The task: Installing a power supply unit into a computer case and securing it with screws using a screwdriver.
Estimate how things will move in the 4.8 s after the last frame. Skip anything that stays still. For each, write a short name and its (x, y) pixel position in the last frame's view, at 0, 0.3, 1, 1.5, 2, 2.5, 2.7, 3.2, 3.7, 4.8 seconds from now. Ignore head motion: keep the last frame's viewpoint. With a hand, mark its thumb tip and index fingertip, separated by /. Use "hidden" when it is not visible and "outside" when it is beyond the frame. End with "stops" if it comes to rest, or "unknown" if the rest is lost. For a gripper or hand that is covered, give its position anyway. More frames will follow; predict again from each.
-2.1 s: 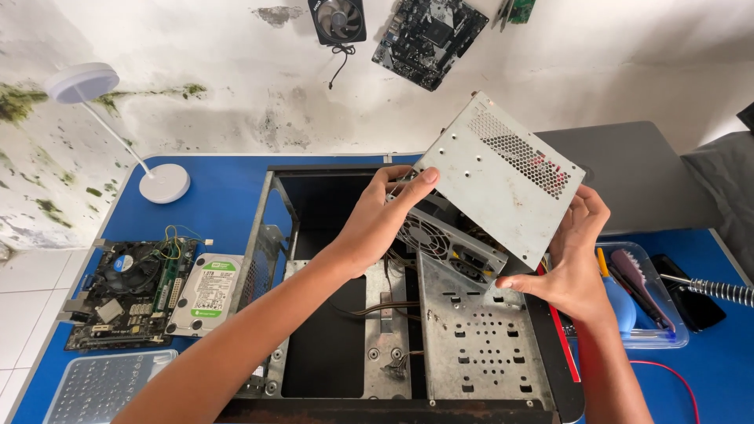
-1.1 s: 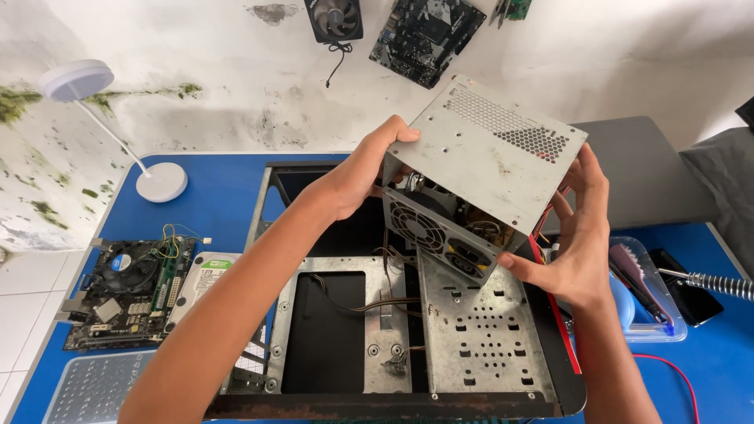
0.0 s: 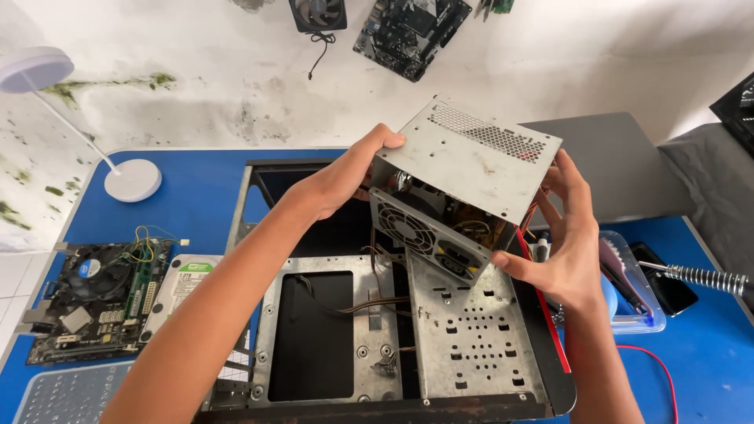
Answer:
left hand: (401, 137)/(406, 139) (398, 142)/(405, 147) (394, 155)/(415, 179) (395, 160)/(408, 173) (395, 159)/(409, 198) (398, 164)/(389, 204) (399, 163)/(365, 193) (397, 167)/(376, 207) (396, 171)/(374, 203) (412, 178)/(395, 163)
right hand: (499, 252)/(560, 151) (494, 260)/(555, 157) (482, 272)/(549, 169) (480, 274)/(547, 170) (478, 279)/(543, 174) (478, 281)/(542, 176) (476, 281)/(538, 175) (476, 283)/(546, 173) (471, 269)/(536, 152) (540, 211)/(552, 153)

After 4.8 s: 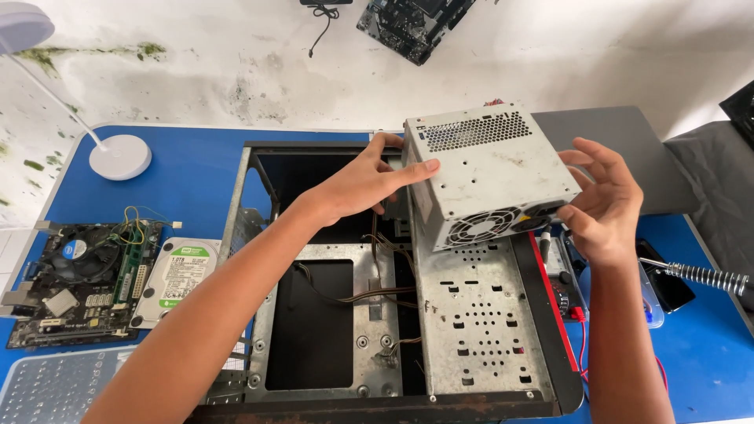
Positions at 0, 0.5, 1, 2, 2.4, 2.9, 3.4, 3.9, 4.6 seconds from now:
gray metal power supply unit: (489, 174) (499, 174) (492, 175) (495, 173) (506, 172) (513, 178) (517, 182) (523, 184) (523, 187)
left hand: (433, 167)/(410, 149) (446, 180)/(411, 174) (457, 209)/(401, 137) (475, 252)/(436, 136) (465, 242)/(430, 123) (451, 197)/(443, 131) (451, 192)/(456, 154) (446, 180)/(458, 161) (443, 190)/(455, 170)
right hand: (562, 206)/(577, 146) (584, 205)/(590, 165) (486, 247)/(515, 171) (497, 234)/(530, 156) (465, 258)/(544, 155) (500, 238)/(561, 168) (511, 254)/(580, 171) (502, 249)/(588, 175) (509, 253)/(583, 184)

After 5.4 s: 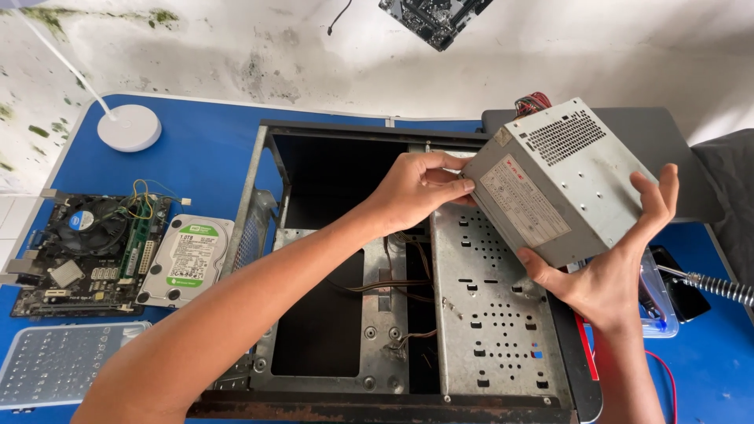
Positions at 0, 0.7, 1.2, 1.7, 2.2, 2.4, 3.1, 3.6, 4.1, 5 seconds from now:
gray metal power supply unit: (556, 185) (554, 179) (565, 181) (555, 181) (550, 175) (544, 173) (518, 174) (537, 166) stops
left hand: (473, 191)/(482, 171) (529, 161)/(480, 175) (525, 165)/(473, 163) (535, 174)/(460, 154) (516, 151)/(461, 141) (506, 143)/(457, 129) (480, 132)/(446, 134) (505, 232)/(496, 228) (465, 317)/(461, 298) (516, 272)/(519, 275)
right hand: (525, 255)/(631, 178) (512, 257)/(611, 187) (678, 198)/(629, 167) (633, 177)/(597, 161) (622, 192)/(578, 189) (609, 193)/(573, 248) (569, 198)/(599, 245) (465, 322)/(459, 302) (486, 305)/(493, 313) (549, 277)/(523, 270)

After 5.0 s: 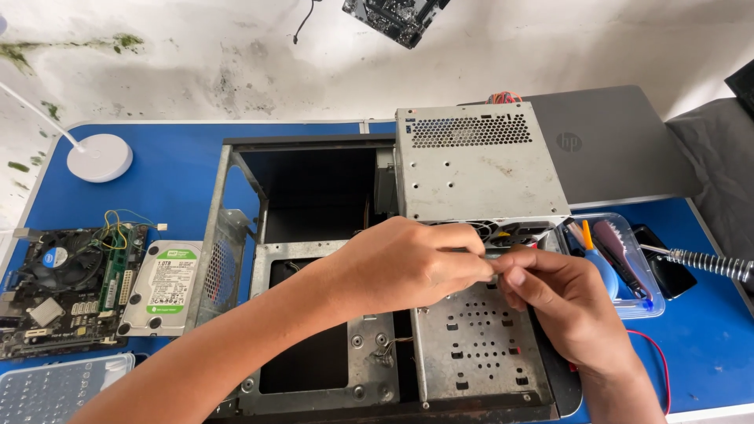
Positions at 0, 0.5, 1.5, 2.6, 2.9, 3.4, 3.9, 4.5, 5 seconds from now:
black and white screwdriver: hidden hidden (533, 206) outside outside outside outside outside (712, 120)
small metal screw: (492, 266) hidden hidden hidden (625, 171) (614, 173) (605, 178) (600, 194) hidden
left hand: (476, 271)/(478, 274) (482, 288)/(487, 291) (536, 286)/(542, 293) (596, 171)/(608, 170) (610, 180)/(631, 162) (600, 187)/(615, 175) (591, 191)/(610, 177) (595, 206)/(605, 202) (587, 205)/(602, 194)
right hand: (512, 272)/(488, 267) (597, 237)/(591, 235) (527, 221)/(539, 234) outside/(752, 93) outside outside outside (729, 132)/(722, 127) (689, 129)/(692, 121)

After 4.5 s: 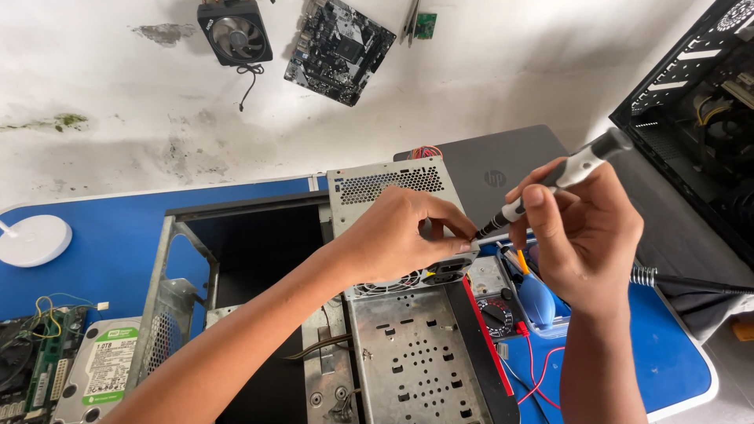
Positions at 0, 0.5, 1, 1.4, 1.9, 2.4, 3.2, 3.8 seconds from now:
black and white screwdriver: (551, 184) (528, 181) (530, 186) (525, 184) (526, 196) (516, 187) (498, 177) (507, 180)
right hand: (534, 190)/(537, 185) (513, 189)/(519, 181) (497, 204)/(523, 189) (483, 199)/(510, 182) (498, 211)/(498, 167) (457, 215)/(508, 201) (491, 214)/(486, 179) (485, 216)/(487, 189)

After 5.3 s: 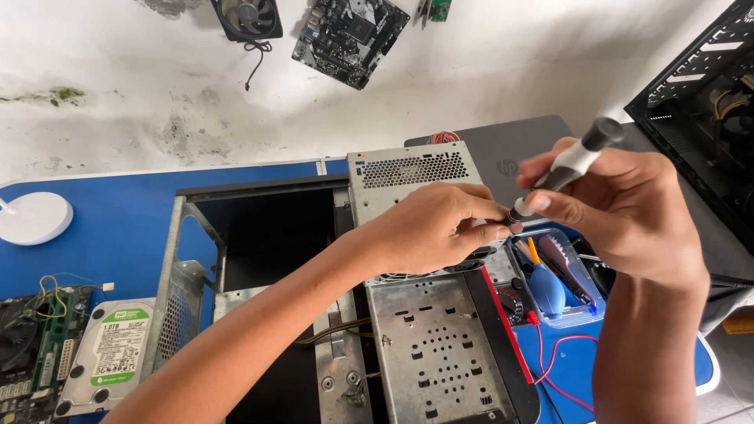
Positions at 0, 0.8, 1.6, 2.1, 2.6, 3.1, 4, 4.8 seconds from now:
black and white screwdriver: (563, 172) (565, 160) (557, 161) (572, 171) (551, 163) (548, 162) (558, 173) (563, 175)
right hand: (536, 211)/(537, 183) (527, 187)/(556, 170) (514, 198)/(537, 174) (535, 213)/(571, 184) (542, 196)/(521, 163) (545, 190)/(523, 142) (504, 202)/(531, 171) (544, 207)/(536, 195)

